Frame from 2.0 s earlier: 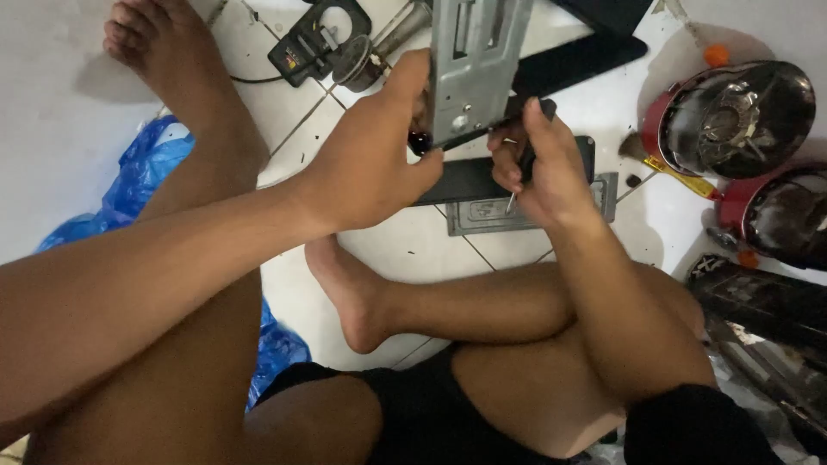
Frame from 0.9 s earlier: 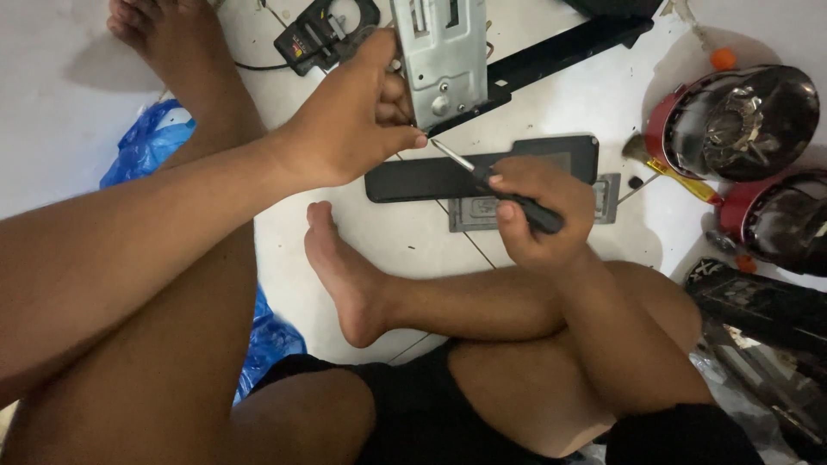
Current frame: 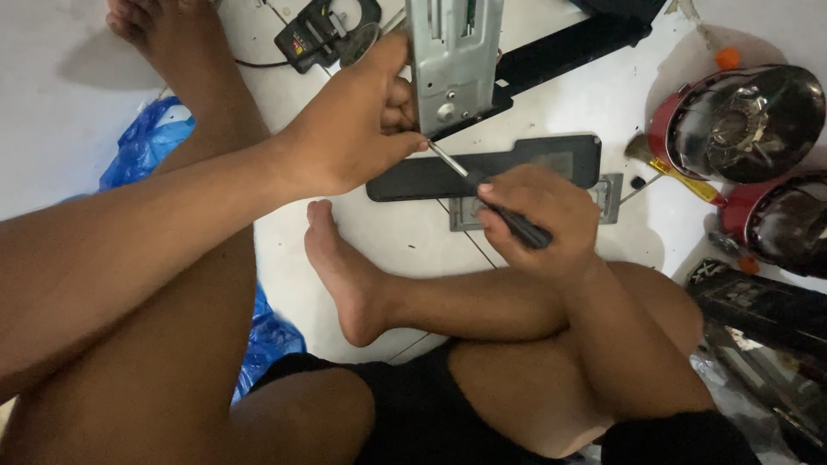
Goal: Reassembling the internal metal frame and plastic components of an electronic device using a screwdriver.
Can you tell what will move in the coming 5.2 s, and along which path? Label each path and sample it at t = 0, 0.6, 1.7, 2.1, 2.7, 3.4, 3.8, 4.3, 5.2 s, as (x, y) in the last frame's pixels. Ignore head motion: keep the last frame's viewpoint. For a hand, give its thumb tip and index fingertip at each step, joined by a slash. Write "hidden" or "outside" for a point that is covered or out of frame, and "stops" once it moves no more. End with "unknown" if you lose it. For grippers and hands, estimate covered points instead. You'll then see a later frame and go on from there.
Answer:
silver metal frame with attached black side panel: (455, 65) (457, 67) (442, 53) (420, 39) (397, 34) (379, 18) outside outside outside
black-handled screwdriver: (494, 198) (490, 194) (497, 181) (471, 150) (465, 143) (464, 131) stops
left hand: (414, 145)/(430, 45) (410, 131)/(422, 87) (411, 134)/(399, 89) (390, 123)/(380, 93) (387, 113)/(366, 91) (391, 108)/(378, 88) (402, 101)/(380, 93) (403, 100)/(388, 93) (402, 105)/(389, 95)
right hand: (477, 212)/(487, 191) (484, 204)/(502, 201) (496, 197)/(510, 189) (467, 165)/(479, 149) (463, 156)/(470, 145) (479, 133)/(464, 121) (459, 144)/(462, 127) (451, 156)/(459, 125) (460, 137)/(465, 131)

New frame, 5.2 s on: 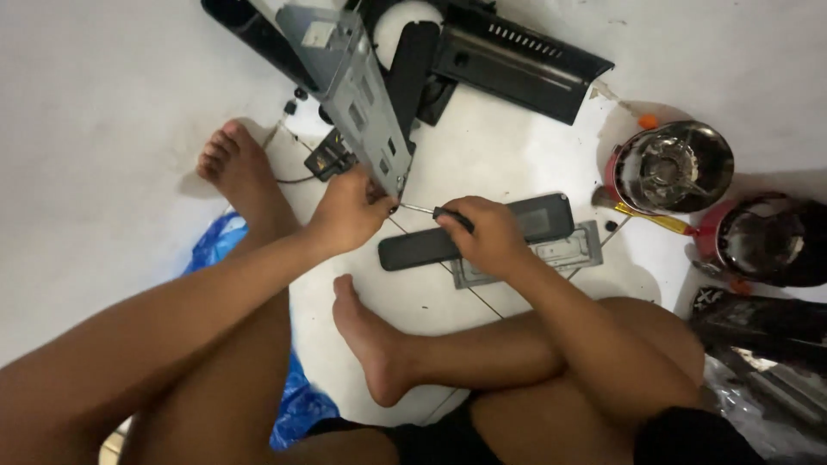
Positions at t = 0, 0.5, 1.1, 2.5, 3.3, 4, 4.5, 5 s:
silver metal frame with attached black side panel: (366, 114) (371, 122) (364, 129) (358, 132) (358, 135) (355, 134) (328, 128) (367, 154)
black-handled screwdriver: (442, 214) (438, 214) (438, 212) (435, 212) (434, 216) (438, 215) (513, 175) (506, 177)
left hand: (391, 201)/(381, 195) (399, 195)/(380, 207) (394, 199)/(372, 199) (375, 183)/(370, 191) (375, 184)/(372, 188) (375, 181)/(366, 179) (352, 160)/(348, 151) (393, 210)/(382, 202)
right hand: (439, 218)/(444, 213) (437, 223)/(442, 211) (438, 218)/(441, 206) (438, 217)/(435, 210) (435, 221)/(434, 213) (443, 221)/(441, 219) (499, 188)/(509, 161) (505, 198)/(509, 177)

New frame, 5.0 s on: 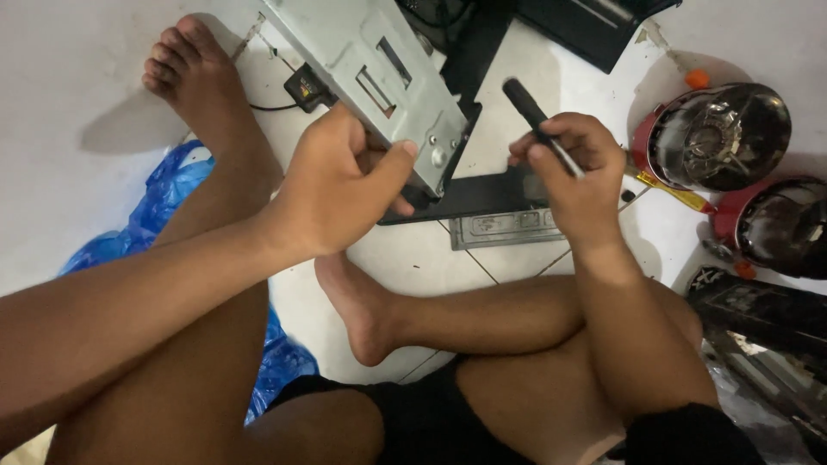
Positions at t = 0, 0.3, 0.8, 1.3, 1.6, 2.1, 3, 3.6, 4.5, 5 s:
silver metal frame with attached black side panel: (381, 75) (370, 64) (364, 60) (356, 60) (353, 56) (348, 55) (369, 66) (428, 80) (377, 75) (386, 79)
black-handled screwdriver: (540, 124) (511, 124) (503, 155) (582, 167) (574, 164) (493, 157) (508, 139) (506, 152) (487, 161) (499, 153)
left hand: (409, 153)/(394, 141) (397, 129)/(377, 124) (389, 115)/(381, 103) (380, 111)/(376, 97) (380, 111)/(376, 97) (375, 111)/(374, 99) (394, 134)/(376, 122) (443, 185)/(430, 184) (409, 135)/(400, 132) (400, 146)/(398, 140)
right hand: (534, 149)/(545, 125) (521, 169)/(525, 146) (508, 190)/(507, 141) (556, 187)/(588, 145) (551, 183)/(576, 147) (497, 184)/(506, 146) (499, 168)/(499, 142) (514, 163)/(494, 161) (486, 176)/(488, 154) (496, 170)/(497, 150)

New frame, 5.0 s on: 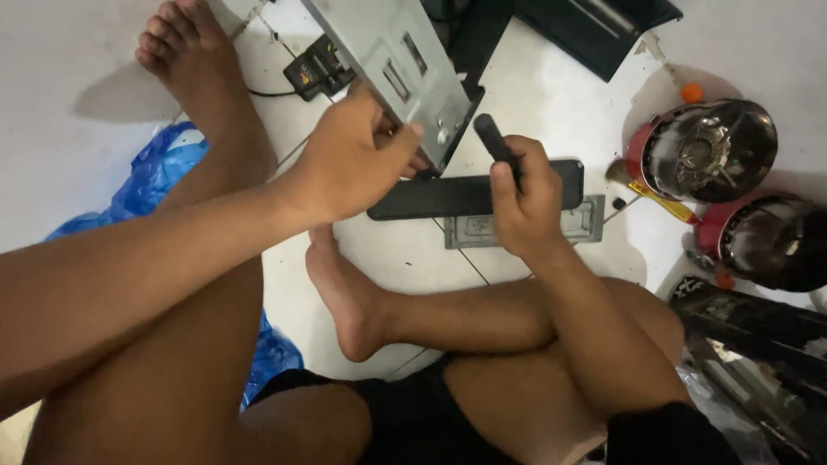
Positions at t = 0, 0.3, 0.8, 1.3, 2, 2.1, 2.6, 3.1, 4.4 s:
silver metal frame with attached black side panel: (398, 67) (415, 77) (399, 77) (396, 76) (397, 78) (398, 78) (399, 78) (408, 79) (408, 82)
black-handled screwdriver: (501, 150) (512, 146) (507, 185) (487, 198) (487, 201) (484, 202) (484, 205) (476, 220) (494, 203)
left hand: (408, 135)/(405, 129) (417, 143)/(405, 160) (395, 127)/(400, 116) (394, 117)/(398, 107) (396, 117)/(402, 110) (398, 117)/(404, 110) (398, 117)/(406, 106) (409, 118)/(413, 112) (408, 120)/(414, 115)
right hand: (498, 166)/(500, 147) (492, 151)/(500, 141) (491, 188)/(506, 170) (470, 199)/(482, 184) (472, 203)/(486, 190) (468, 204)/(482, 190) (467, 204)/(478, 191) (446, 209)/(477, 220) (467, 206)/(498, 186)

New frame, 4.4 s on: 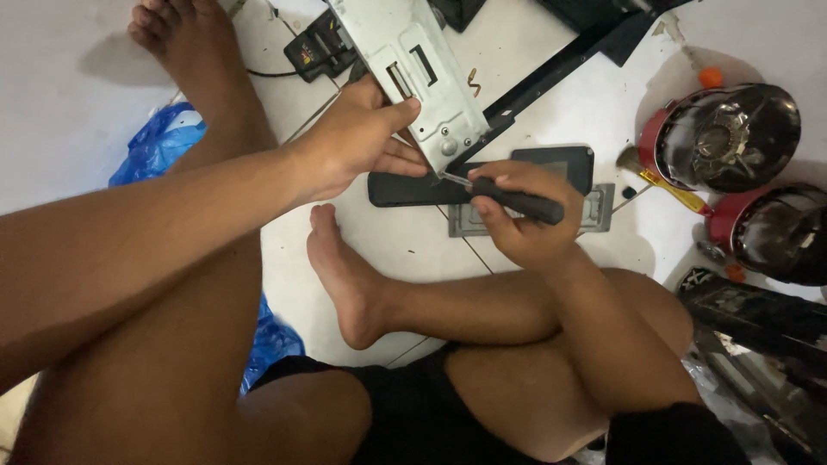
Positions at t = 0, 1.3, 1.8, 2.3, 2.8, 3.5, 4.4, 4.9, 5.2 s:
silver metal frame with attached black side panel: (413, 67) (406, 73) (407, 82) (437, 105) (457, 124) (471, 164) (445, 137) (459, 136) (453, 134)
black-handled screwdriver: (501, 196) (571, 158) (527, 136) (516, 140) (516, 147) (528, 163) (527, 132) (561, 118) (567, 123)
left hand: (413, 108)/(419, 102) (401, 113)/(404, 101) (391, 127)/(398, 120) (398, 147)/(377, 169) (399, 168)/(390, 167) (401, 184)/(407, 177) (368, 177)/(403, 131) (375, 164)/(413, 142) (354, 169)/(413, 126)
right hand: (473, 199)/(507, 178) (562, 133)/(556, 138) (513, 141)/(508, 123) (507, 145)/(510, 125) (506, 156)/(512, 140) (512, 165)/(524, 155) (516, 139)/(523, 125) (534, 115)/(535, 113) (540, 115)/(537, 108)

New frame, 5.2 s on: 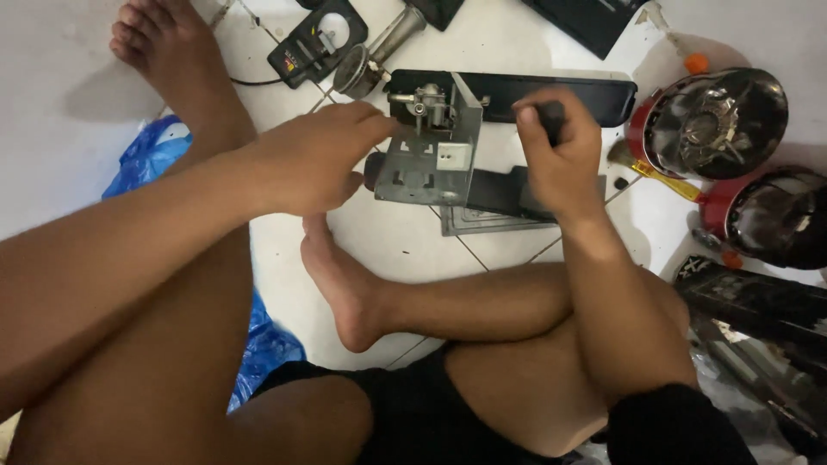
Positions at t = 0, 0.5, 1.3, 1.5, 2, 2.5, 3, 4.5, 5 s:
silver metal frame with attached black side panel: (435, 139) (478, 123) (485, 127) (489, 130) (479, 122) (468, 133) (452, 134) stops
black-handled screwdriver: (549, 123) (510, 126) (510, 117) (511, 119) (501, 123) (502, 130) hidden hidden hidden
flat black panel with grey label: (488, 191) (488, 191) (488, 191) (488, 191) (488, 191) (488, 191) (467, 197) (749, 236) (631, 165)
left hand: (342, 178)/(397, 133) (458, 166)/(451, 143) (472, 166)/(458, 165) (469, 149)/(464, 168) (467, 135)/(464, 157) (461, 143)/(459, 137) (381, 82)/(389, 73) (484, 347)/(498, 340) (487, 299)/(533, 161)
right hand: (522, 115)/(519, 109) (497, 134)/(494, 109) (502, 130)/(508, 94) (500, 116)/(496, 102) (494, 123)/(487, 110) (490, 141)/(490, 126) (481, 218)/(491, 176) (707, 357)/(627, 257) (689, 167)/(621, 165)

